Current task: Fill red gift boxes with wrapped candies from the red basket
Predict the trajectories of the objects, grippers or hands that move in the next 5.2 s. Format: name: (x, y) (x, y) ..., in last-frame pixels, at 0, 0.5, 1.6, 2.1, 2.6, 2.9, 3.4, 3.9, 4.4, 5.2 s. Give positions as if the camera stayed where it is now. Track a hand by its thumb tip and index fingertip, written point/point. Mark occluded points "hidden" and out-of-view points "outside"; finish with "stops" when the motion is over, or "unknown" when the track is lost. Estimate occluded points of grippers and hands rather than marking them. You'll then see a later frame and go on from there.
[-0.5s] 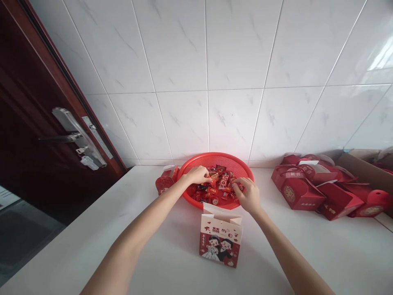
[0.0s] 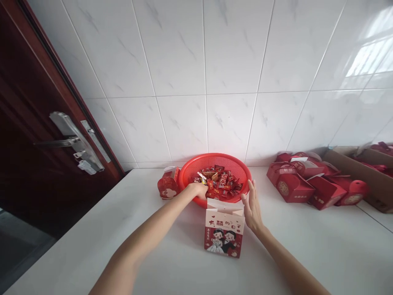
small bunch of wrapped candies: hidden hidden hidden (212, 169) (219, 169) (220, 167) (226, 171) (226, 171) (225, 172) (227, 167)
right hand: (243, 193)/(247, 179) (239, 210)/(245, 194) (244, 201)/(240, 192) (223, 173)/(222, 164) (224, 168)/(224, 167) (226, 166)/(226, 167) (227, 169)/(227, 167) (226, 173)/(225, 168) (224, 172)/(224, 170) (226, 166)/(225, 169)

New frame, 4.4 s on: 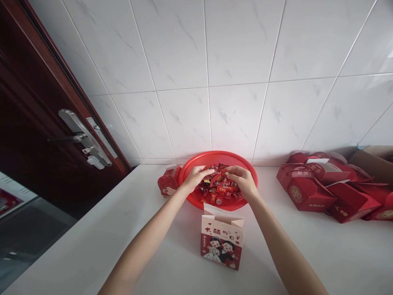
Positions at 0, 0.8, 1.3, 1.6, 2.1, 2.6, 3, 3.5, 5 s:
small bunch of wrapped candies: (226, 174) (229, 169) (236, 165) (240, 166) (240, 165) (238, 165) (237, 166) (238, 167) (242, 170)
red and orange wrapped candy: hidden hidden hidden hidden (217, 172) (221, 169) (220, 165) (225, 167) hidden
left hand: (217, 171)/(213, 175) (211, 191)/(217, 185) (207, 178)/(212, 173) (218, 207)/(228, 196) (217, 179)/(222, 172) (219, 172)/(224, 167) (224, 171)/(225, 163) (224, 165)/(226, 164) (213, 181)/(216, 175)
right hand: (226, 175)/(226, 171) (227, 168)/(227, 170) (233, 165)/(237, 168) (237, 166)/(241, 165) (238, 166)/(241, 166) (237, 166)/(241, 168) (234, 167)/(237, 167) (235, 166)/(240, 168) (241, 164)/(241, 164)

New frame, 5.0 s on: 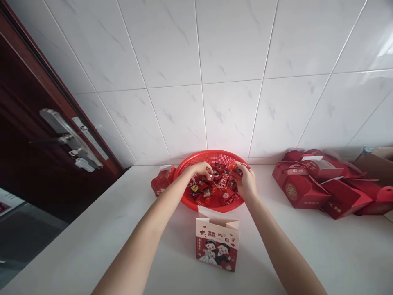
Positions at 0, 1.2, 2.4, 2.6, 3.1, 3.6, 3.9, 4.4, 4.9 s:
left hand: (209, 181)/(212, 175) (205, 180)/(206, 174) (211, 171)/(214, 167) (212, 169)/(213, 165) (189, 194)/(192, 186) (200, 185)/(206, 176) (202, 180)/(206, 172) (192, 179)/(201, 173) (205, 198)/(201, 191)

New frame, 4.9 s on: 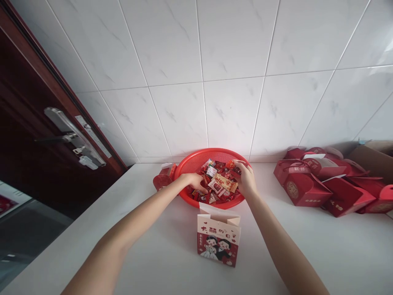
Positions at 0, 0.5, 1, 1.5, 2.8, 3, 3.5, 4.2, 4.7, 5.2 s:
left hand: (206, 195)/(202, 188) (207, 200)/(210, 193) (209, 184)/(215, 184) (210, 188)/(213, 185) (204, 186)/(212, 182) (203, 185)/(211, 182) (198, 186)/(208, 180) (205, 188)/(208, 182) (213, 159)/(213, 158) (228, 163)/(227, 164)
right hand: (235, 162)/(235, 162) (235, 162)/(235, 162) (234, 162)/(235, 162) (235, 162)/(235, 162) (235, 162)/(235, 162) (234, 162)/(234, 162) (233, 162)/(233, 162) (233, 163)/(232, 162) (230, 163)/(230, 163) (225, 163)/(227, 166)

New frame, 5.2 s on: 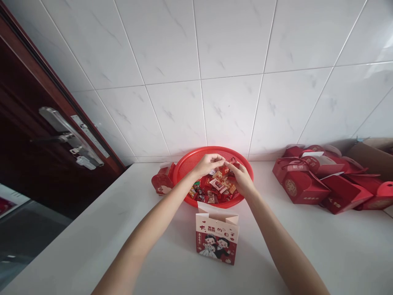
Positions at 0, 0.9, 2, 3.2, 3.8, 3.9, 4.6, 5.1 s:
small bunch of wrapped candies: (230, 163) (236, 162) (237, 162) (242, 162) stops
long orange snack packet: (227, 183) (227, 183) (227, 183) (227, 183) (207, 172) (208, 171) hidden hidden
left hand: (227, 162)/(226, 163) (192, 186)/(197, 184) (201, 176)/(205, 171) (216, 173)/(217, 173) (207, 168)/(205, 169) (208, 166)/(209, 165) (215, 184)/(222, 173) (223, 175)/(221, 178)
right hand: (223, 162)/(225, 165) (228, 157)/(230, 163) (229, 157)/(230, 163) (235, 155)/(236, 160) stops

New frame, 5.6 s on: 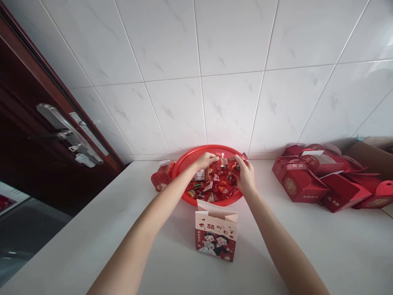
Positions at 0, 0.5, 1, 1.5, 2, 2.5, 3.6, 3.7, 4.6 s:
left hand: (222, 158)/(217, 165) (223, 155)/(216, 159) (208, 175)/(210, 173) (206, 176)/(209, 172) (217, 171)/(220, 169) (225, 182)/(223, 181) unknown

